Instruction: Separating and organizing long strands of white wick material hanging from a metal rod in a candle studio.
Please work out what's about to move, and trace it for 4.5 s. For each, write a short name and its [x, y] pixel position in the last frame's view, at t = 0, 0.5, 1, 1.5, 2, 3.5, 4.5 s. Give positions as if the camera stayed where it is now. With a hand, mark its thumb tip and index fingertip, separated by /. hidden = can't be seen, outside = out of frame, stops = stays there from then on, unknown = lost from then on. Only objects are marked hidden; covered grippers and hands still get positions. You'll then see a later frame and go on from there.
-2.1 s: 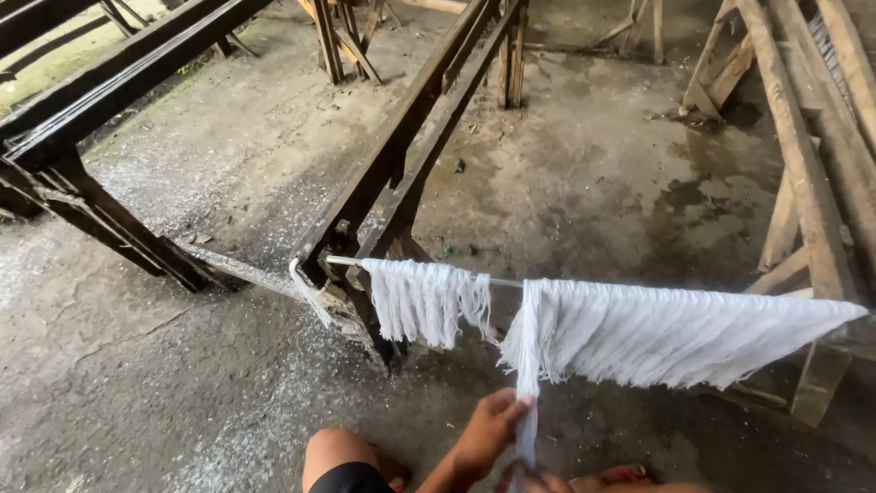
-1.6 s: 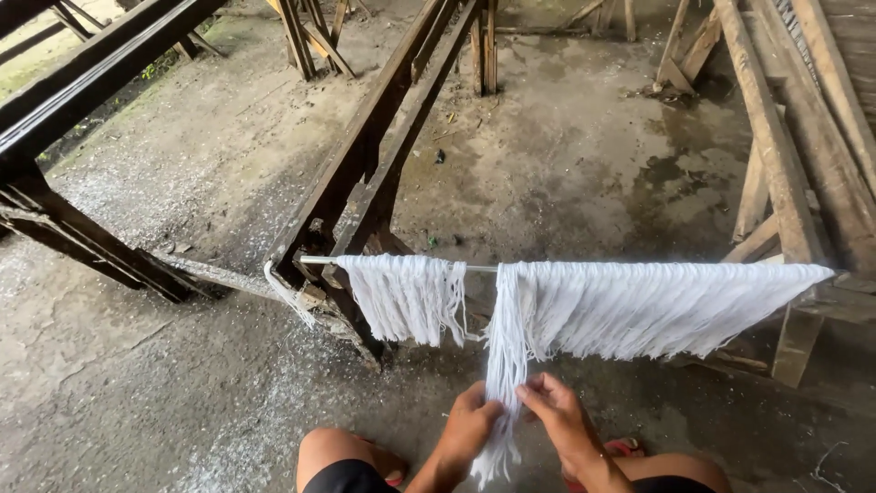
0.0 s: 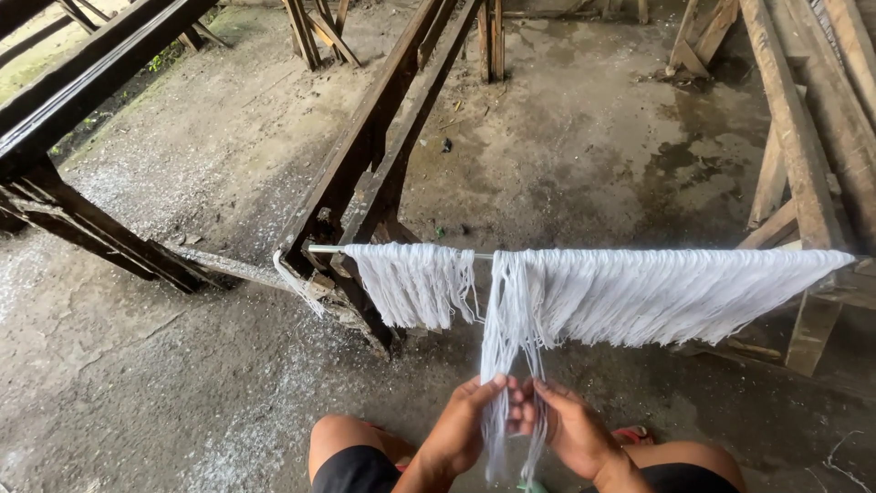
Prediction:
bundle of long white wick strands: [509, 349] [492, 344] [505, 346] [506, 347] [509, 340] [517, 334] [536, 349]
left hand: [505, 377]/[516, 394] [480, 392]/[486, 402] [501, 401]/[506, 399] [489, 378]/[498, 380] [497, 362]/[506, 372] [472, 388]/[469, 387] [500, 385]/[497, 391]
right hand: [536, 385]/[519, 396] [610, 342]/[596, 339] [516, 384]/[507, 381] [527, 379]/[510, 379] [543, 372]/[528, 378] [531, 369]/[525, 361] [541, 397]/[532, 388]

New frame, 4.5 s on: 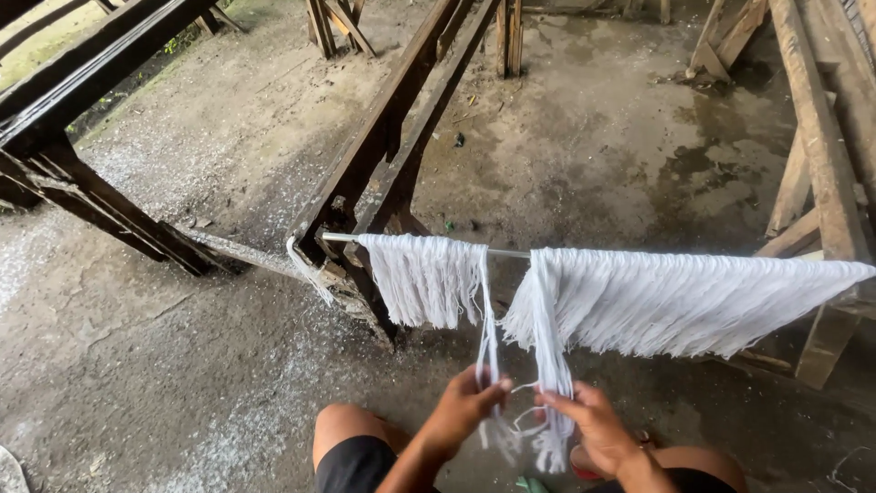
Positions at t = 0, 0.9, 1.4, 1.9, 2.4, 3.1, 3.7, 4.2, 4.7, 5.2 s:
bundle of long white wick strands: [545, 349] [535, 350] [543, 353] [553, 344] [538, 348] [507, 343] [569, 323] [541, 343] [520, 350] [519, 353]
left hand: [507, 383]/[504, 388] [506, 402]/[503, 408] [508, 404]/[514, 417] [502, 389]/[506, 403] [508, 414]/[503, 427] [508, 418]/[504, 429] [441, 387]/[438, 398] [498, 376]/[498, 387] [486, 417]/[484, 423] [502, 393]/[503, 407]
right hand: [547, 398]/[538, 388] [525, 393]/[518, 392] [533, 408]/[533, 397] [556, 404]/[550, 391] [543, 400]/[532, 397] [497, 367]/[509, 358] [584, 356]/[582, 355] [534, 388]/[534, 389] [515, 401]/[507, 388] [507, 404]/[517, 415]

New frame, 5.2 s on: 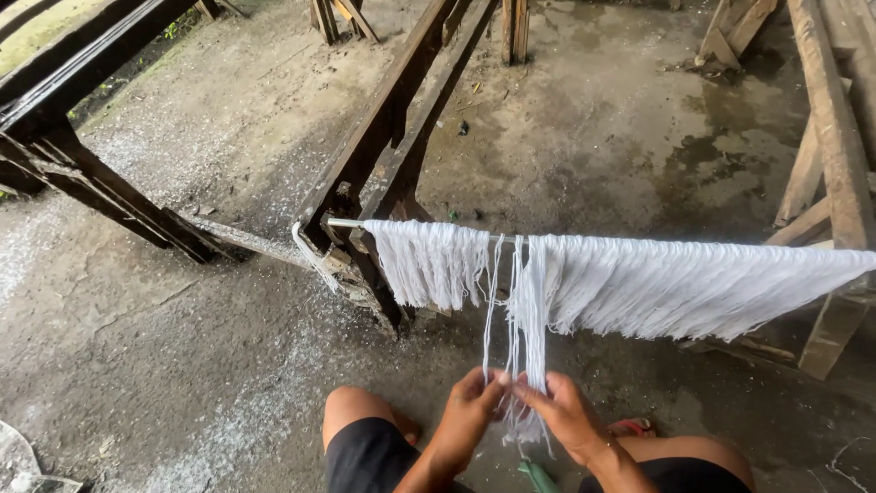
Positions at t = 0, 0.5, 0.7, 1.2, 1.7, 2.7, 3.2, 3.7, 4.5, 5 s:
bundle of long white wick strands: [528, 337] [545, 339] [534, 341] [533, 346] [541, 288] [514, 309] [522, 328] [527, 327] [535, 325] [523, 331]
left hand: [509, 377]/[510, 391] [489, 363]/[492, 371] [518, 370]/[522, 390] [516, 442]/[515, 458] [466, 312]/[466, 293] [456, 254]/[464, 223] [478, 348]/[466, 340] [489, 333]/[470, 322] [489, 351]/[490, 353] [508, 347]/[510, 354]
right hand: [513, 389]/[523, 400] [535, 383]/[536, 389] [527, 383]/[528, 393] [523, 387]/[510, 393] [573, 376]/[579, 363] [502, 318]/[494, 347] [513, 397]/[504, 404] unknown

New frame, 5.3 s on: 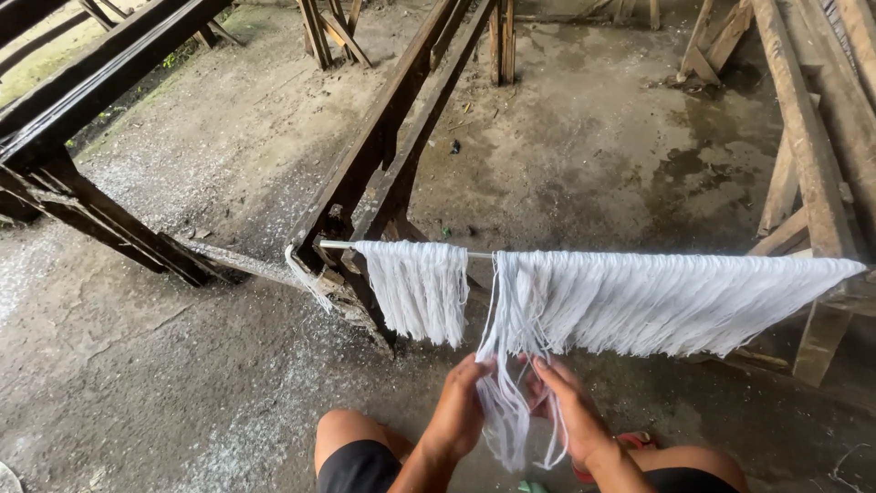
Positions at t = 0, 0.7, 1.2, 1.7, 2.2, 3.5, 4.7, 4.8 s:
left hand: [496, 364]/[501, 368] [514, 378]/[522, 395] [506, 370]/[505, 379] [525, 398]/[522, 399] [508, 388]/[502, 407] [515, 397]/[516, 393] [518, 412]/[513, 424] [507, 392]/[504, 408]
right hand: [536, 366]/[521, 360] [519, 391]/[514, 407] [527, 412]/[523, 438] [521, 388]/[515, 390] [568, 379]/[565, 388] unknown

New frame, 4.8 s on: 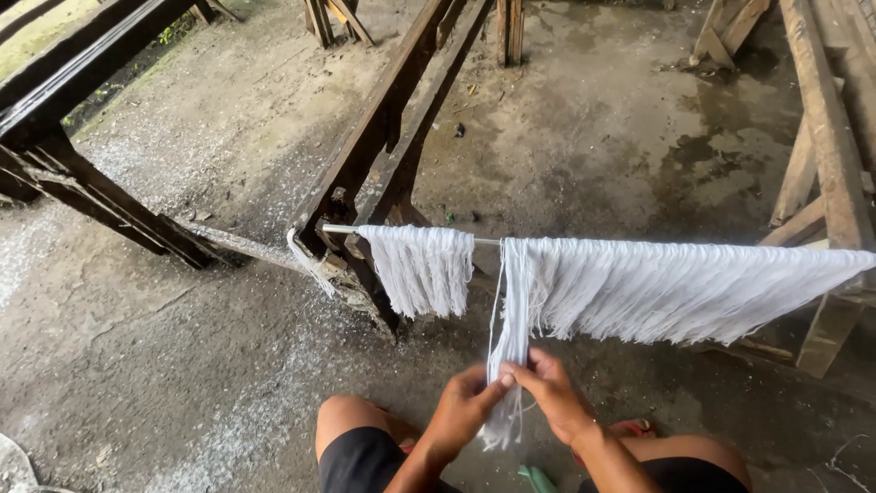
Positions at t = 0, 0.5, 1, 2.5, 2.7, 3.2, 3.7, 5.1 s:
bundle of long white wick strands: [512, 337] [540, 323] [514, 345] [530, 342] [524, 341] [553, 314] [517, 343] [514, 343]
left hand: [512, 382]/[509, 398] [469, 354]/[480, 353] [492, 386]/[492, 393] [484, 392]/[478, 399] [489, 388]/[488, 391] [462, 384]/[468, 399] [496, 405]/[493, 413] [529, 382]/[529, 387]
right hand: [506, 368]/[508, 372] [569, 355]/[558, 351] [503, 377]/[517, 385] [523, 399]/[524, 406] [517, 395]/[510, 395] [578, 369]/[565, 368] [502, 403]/[508, 424] [524, 371]/[524, 374]

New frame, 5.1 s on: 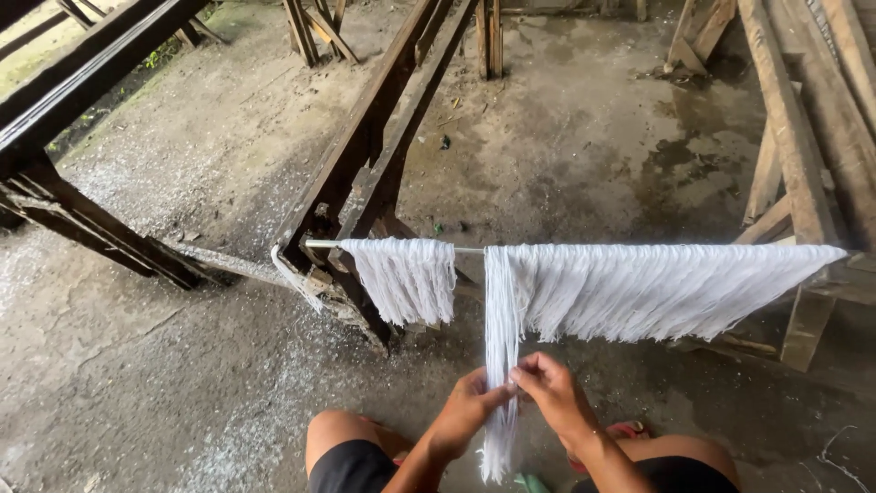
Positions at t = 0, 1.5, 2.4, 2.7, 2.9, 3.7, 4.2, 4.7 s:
bundle of long white wick strands: [501, 345] [486, 347] [496, 336] [497, 333] [497, 334] [491, 342] [487, 325] [495, 339]
left hand: [516, 383]/[518, 389] [493, 398]/[492, 405] [480, 372]/[495, 383] [493, 372]/[500, 368] [481, 369]/[488, 373] [490, 382]/[495, 385] [467, 367]/[471, 366] [497, 389]/[499, 388]
right hand: [513, 373]/[513, 376] [565, 352]/[573, 360] [496, 368]/[495, 364] [501, 367]/[503, 369] [518, 366]/[517, 367] [494, 377]/[494, 381] [521, 370]/[524, 374] [502, 362]/[496, 366]

